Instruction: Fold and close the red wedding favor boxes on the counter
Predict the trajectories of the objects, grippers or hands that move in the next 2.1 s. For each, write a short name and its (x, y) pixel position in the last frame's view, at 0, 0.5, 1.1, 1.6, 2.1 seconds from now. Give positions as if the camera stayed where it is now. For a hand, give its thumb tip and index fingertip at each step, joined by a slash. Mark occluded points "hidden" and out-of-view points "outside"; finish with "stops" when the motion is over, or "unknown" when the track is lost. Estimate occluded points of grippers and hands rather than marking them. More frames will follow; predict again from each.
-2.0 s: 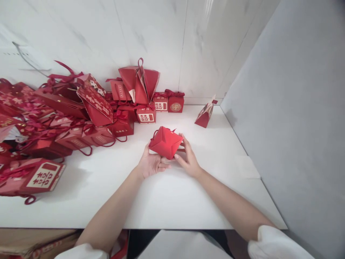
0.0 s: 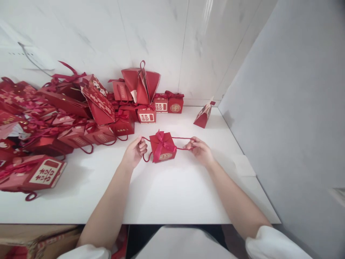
red square box with bow and gold emblem: (163, 147) (168, 141) (164, 149) (168, 149) (168, 148)
left hand: (144, 135)/(143, 142) (134, 135)/(133, 140) (139, 136)/(139, 132) (153, 146)/(157, 133) (162, 163)/(159, 134)
right hand: (191, 143)/(192, 143) (211, 134)/(198, 130) (197, 136)/(195, 133) (175, 153)/(180, 136) unknown

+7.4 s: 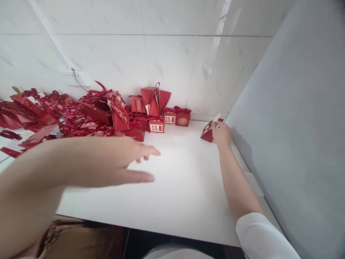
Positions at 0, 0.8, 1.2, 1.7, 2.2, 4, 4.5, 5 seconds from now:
cream-topped cartoon couple box with ribbon: (210, 130) (178, 168) (179, 168) (177, 173) stops
red floral triangular box with ribbon: hidden hidden hidden hidden hidden (207, 112) (207, 105) (225, 105)
bunch of small red boxes with cord handles: hidden (114, 137) (114, 137) (114, 137) (113, 137) (191, 130) (194, 129) (194, 129)
left hand: (145, 150)/(144, 138) (181, 157)/(181, 157) (181, 155)/(181, 158) (75, 128)/(56, 141) (76, 139)/(65, 141) (167, 128)/(154, 124) unknown
right hand: (213, 124)/(213, 123) (187, 153)/(181, 153) (185, 151)/(184, 155) (180, 123)/(178, 124) (159, 117)/(163, 115) (205, 139)/(221, 126) (196, 110)/(223, 101) (213, 109)/(243, 102)

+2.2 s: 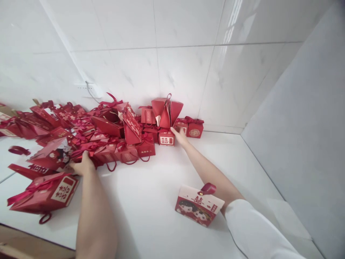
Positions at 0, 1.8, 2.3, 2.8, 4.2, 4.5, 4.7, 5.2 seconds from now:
red floral triangular box with ribbon: hidden (227, 124) (228, 116) (250, 117) (294, 114) stops
red floral triangular box: hidden (199, 121) (199, 121) (199, 121) (240, 131) (258, 127) (248, 130) (252, 130)
red triangular couple portrait box with ribbon: hidden (169, 119) hidden hidden (192, 127) (193, 126) stops
bunch of small red boxes with cord handles: (123, 151) (211, 145) (216, 146) (216, 146) (216, 146) (216, 146) (216, 146) (213, 144)
left hand: (86, 152)/(76, 155) (180, 140)/(165, 136) unknown
right hand: (171, 128)/(175, 126) (226, 155)/(245, 140) (214, 122)/(246, 112) (233, 120)/(270, 113) (235, 146)/(252, 137) (247, 141)/(266, 139) (240, 143)/(259, 142) (219, 152)/(215, 140)

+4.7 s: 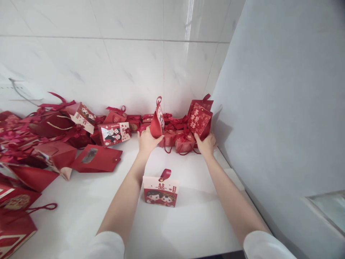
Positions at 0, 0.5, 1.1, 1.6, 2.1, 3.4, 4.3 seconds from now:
red triangular couple portrait box with ribbon: (157, 122) (158, 120) (171, 121) (177, 121) stops
triangular bride and groom box with ribbon: (115, 133) (115, 133) (115, 133) (120, 132) (126, 140) (161, 116) (161, 116)
plain red triangular box with window: (97, 159) (97, 159) (97, 159) (97, 159) (97, 159) (97, 159) (121, 184)
left hand: (163, 136)/(153, 129) (163, 134)/(154, 128) (175, 134)/(165, 125) (129, 129)/(112, 121) (121, 139)/(111, 131) (130, 140)/(116, 137) (126, 195)/(121, 170)
right hand: (197, 133)/(211, 129) (183, 144)/(178, 133) (188, 141)/(184, 133) (172, 157)/(165, 153) (169, 153)/(164, 146) (173, 152)/(169, 147) (173, 153)/(169, 150)

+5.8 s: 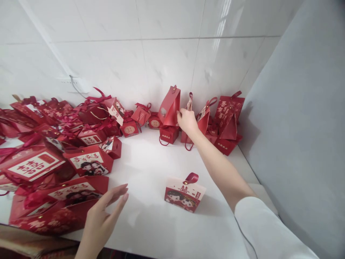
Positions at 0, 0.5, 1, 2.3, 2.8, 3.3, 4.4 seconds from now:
red triangular couple portrait box with ribbon: (203, 120) (204, 117) (209, 115) stops
plain red triangular box with window: (170, 107) (179, 110) stops
red floral triangular box: (59, 218) (59, 218) (59, 218) (59, 218) (156, 167) (178, 162) (222, 148)
red triangular couple portrait box: (89, 161) (89, 161) (89, 161) (89, 161) (148, 145) (163, 141) (188, 143)
red triangular couple portrait box: (75, 192) (75, 192) (75, 192) (75, 192) hidden hidden (205, 147)
right hand: (178, 112)/(177, 117) (190, 125)/(194, 117) (203, 126)/(221, 117) (165, 168)/(158, 150) (166, 169)/(161, 147) (184, 166)/(183, 152) (216, 159)/(229, 149)

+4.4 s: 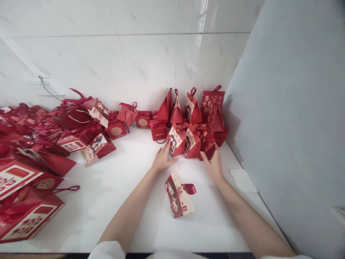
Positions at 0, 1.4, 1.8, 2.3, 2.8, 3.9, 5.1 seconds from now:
bride and groom box with gold handle: (98, 147) (151, 147) (150, 147) (150, 147) (150, 147) (145, 145) (145, 133)
cream-topped cartoon couple box with ribbon: (99, 112) (99, 112) (107, 128) (104, 116) (124, 113) (121, 114) (121, 114)
left hand: (178, 159)/(171, 141) (154, 152)/(136, 143) (124, 136)/(96, 135) (100, 122)/(86, 118) (110, 92)/(104, 88) (131, 145)/(133, 147) (97, 212)/(37, 234)

